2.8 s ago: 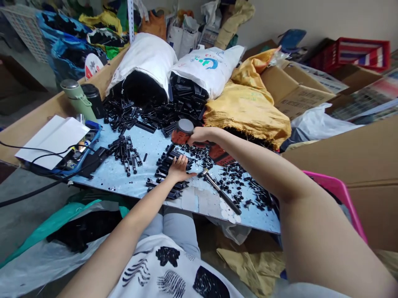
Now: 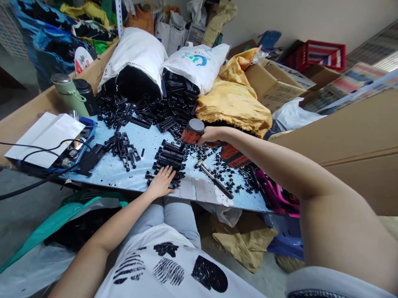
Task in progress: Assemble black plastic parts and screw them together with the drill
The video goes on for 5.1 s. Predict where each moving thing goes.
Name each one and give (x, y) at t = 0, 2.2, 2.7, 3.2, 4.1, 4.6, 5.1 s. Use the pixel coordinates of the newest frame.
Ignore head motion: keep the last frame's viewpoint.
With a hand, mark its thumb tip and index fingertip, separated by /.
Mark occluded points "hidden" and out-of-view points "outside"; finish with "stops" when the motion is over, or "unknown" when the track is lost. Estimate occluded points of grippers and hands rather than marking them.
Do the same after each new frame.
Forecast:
orange and grey cordless drill: (211, 141) (209, 179) (268, 182) stops
bunch of assembled black plastic parts: (162, 178) (162, 178) (162, 178) (169, 176) (177, 167) (172, 166) (186, 175)
left hand: (174, 191)/(175, 172) (175, 189)/(176, 173) (178, 186)/(178, 182) (172, 186)/(170, 183) (176, 155)/(174, 156) (178, 154)/(171, 150) (195, 183)/(188, 169)
right hand: (197, 148)/(199, 145) (199, 189)/(200, 186) (254, 172)/(257, 175) (261, 172)/(277, 170) (184, 186)/(184, 168) (182, 181)/(178, 181) (181, 177)/(178, 188)

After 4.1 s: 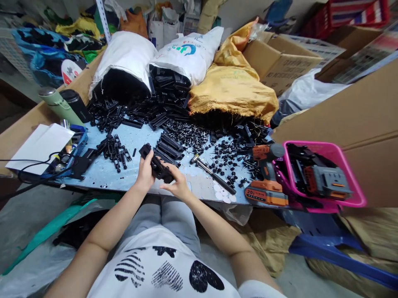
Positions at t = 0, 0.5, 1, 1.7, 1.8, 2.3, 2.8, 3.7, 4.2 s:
bunch of assembled black plastic parts: (156, 164) (153, 163) (169, 171) (158, 165) (151, 155) (144, 176) (124, 199) (91, 238) hidden
batch of assembled black plastic parts: (169, 149) (169, 149) (169, 149) (169, 149) (169, 149) (162, 158) (164, 160) (91, 224) hidden
left hand: (153, 151)/(154, 153) (154, 150)/(151, 147) (173, 179)/(168, 164) (157, 147)/(158, 152) (150, 144)/(146, 140) (141, 170)/(137, 165) unknown
right hand: (162, 182)/(164, 164) (161, 178)/(161, 178) (163, 173)/(163, 185) (161, 178)/(161, 174) (161, 170)/(161, 172) (161, 152)/(162, 151) (165, 157)/(164, 150) (67, 227)/(76, 224) (119, 202)/(118, 202)

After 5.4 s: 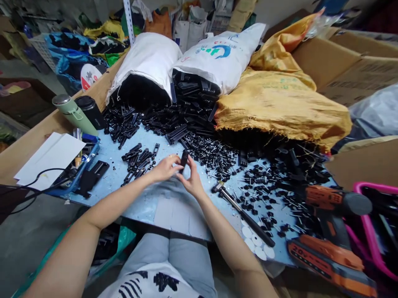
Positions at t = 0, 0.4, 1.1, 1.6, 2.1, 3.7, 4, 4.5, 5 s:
yellow woven sack: (280, 98) (280, 98) (280, 98) (280, 98) (280, 98) hidden (268, 99) stops
black plastic channel piece: (184, 159) (194, 200) (202, 213) (204, 214) (187, 204) (186, 216) (186, 216) (186, 217) (176, 216)
short black plastic link: hidden (159, 149) (188, 214) (192, 215) (179, 202) hidden hidden hidden hidden
long black plastic arm: hidden hidden hidden hidden hidden hidden hidden (261, 164) (247, 182)
left hand: (177, 161)/(178, 160) (162, 152)/(161, 147) (192, 220)/(196, 208) (197, 224)/(201, 208) (180, 211)/(181, 196) (182, 217)/(190, 210) (182, 218)/(190, 211) (183, 222)/(189, 215) (176, 223)/(180, 214)
right hand: (178, 175)/(186, 157) (190, 193)/(191, 181) (196, 224)/(194, 201) (203, 223)/(202, 200) (186, 216)/(185, 195) unknown

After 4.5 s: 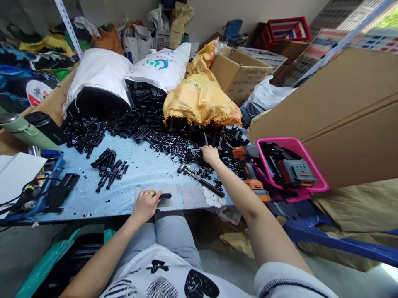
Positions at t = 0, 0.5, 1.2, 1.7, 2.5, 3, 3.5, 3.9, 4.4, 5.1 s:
black plastic channel piece: (161, 196) (154, 199) (156, 200) (145, 202) (145, 202) (144, 203) (144, 204) (156, 196) stops
short black plastic link: hidden hidden hidden hidden (160, 202) (159, 202) (159, 204) (151, 205) stops
long black plastic arm: (206, 142) (202, 161) (193, 181) (179, 202) (178, 206) (176, 207) (174, 204) (174, 198) stops
left hand: (158, 199)/(162, 193) (153, 202)/(156, 195) (160, 190)/(158, 176) (170, 195)/(172, 191) (167, 213)/(164, 195) (166, 214)/(162, 197) (166, 213)/(162, 200) (151, 150)/(155, 146) (147, 167)/(147, 166) (145, 192)/(145, 195)
right hand: (205, 153)/(201, 152) (208, 160)/(203, 158) (193, 172)/(190, 168) (173, 196)/(176, 189) (172, 209)/(174, 204) (171, 209)/(175, 205) (172, 206)/(175, 202) (178, 197)/(178, 193) (175, 154)/(174, 153) (171, 194)/(169, 196)

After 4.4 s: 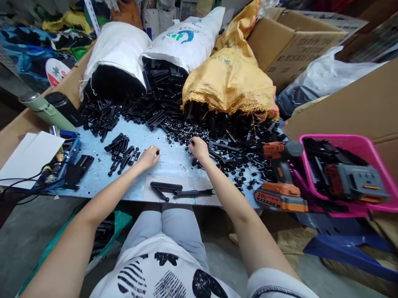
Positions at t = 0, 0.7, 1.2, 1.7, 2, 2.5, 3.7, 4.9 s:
black plastic channel piece: (167, 186) (167, 187) (171, 186) (190, 242) (163, 166) (159, 157) stops
short black plastic link: (160, 194) (160, 195) (168, 197) hidden hidden hidden hidden hidden
long black plastic arm: (195, 194) (195, 194) (184, 196) hidden hidden hidden hidden hidden
black plastic channel piece: hidden hidden hidden hidden hidden (166, 136) (174, 173) (167, 206)
short black plastic link: hidden hidden hidden hidden hidden (110, 152) (160, 179) hidden
left hand: (158, 155)/(159, 154) (154, 181)/(154, 184) (173, 195)/(169, 186) (166, 247)/(184, 225) (173, 175)/(167, 163) (112, 148)/(111, 144) (161, 181)/(163, 173) (161, 199)/(175, 196)
right hand: (191, 144)/(189, 143) (182, 187)/(180, 188) (185, 199)/(194, 191) (194, 215)/(175, 202) (166, 139)/(166, 137) (164, 131)/(168, 126) (172, 176)/(172, 164) (225, 145)/(222, 142)

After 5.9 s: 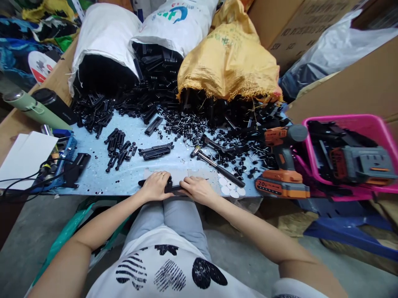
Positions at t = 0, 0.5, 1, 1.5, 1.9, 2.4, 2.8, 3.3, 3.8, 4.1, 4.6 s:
black plastic channel piece: (151, 183) (151, 183) (158, 184) (152, 173) (151, 177) (151, 181) (151, 181) (153, 180) (163, 178) stops
short black plastic link: (169, 182) (167, 182) (167, 178) (167, 178) (166, 179) (166, 180) (167, 180) (168, 181) (157, 188) stops
long black plastic arm: (180, 187) (178, 187) (176, 184) (175, 185) (174, 186) (172, 187) (173, 183) (177, 183) (183, 185) stops
left hand: (174, 194)/(171, 178) (171, 192)/(168, 176) (171, 190)/(171, 175) (198, 172)/(194, 154) (189, 176)/(184, 159) (172, 189)/(168, 175) (173, 189)/(168, 175) (176, 191)/(171, 173) (163, 137)/(164, 137) (148, 162)/(149, 160) (147, 177)/(148, 180)
right hand: (180, 190)/(183, 185) (180, 188)/(182, 187) (179, 186)/(183, 183) (184, 179)/(178, 177) (181, 179)/(179, 176) (177, 183)/(179, 182) (179, 183)/(181, 178) (180, 184)/(186, 179) (183, 147)/(185, 145) (181, 147)/(181, 145) (178, 173)/(179, 175)

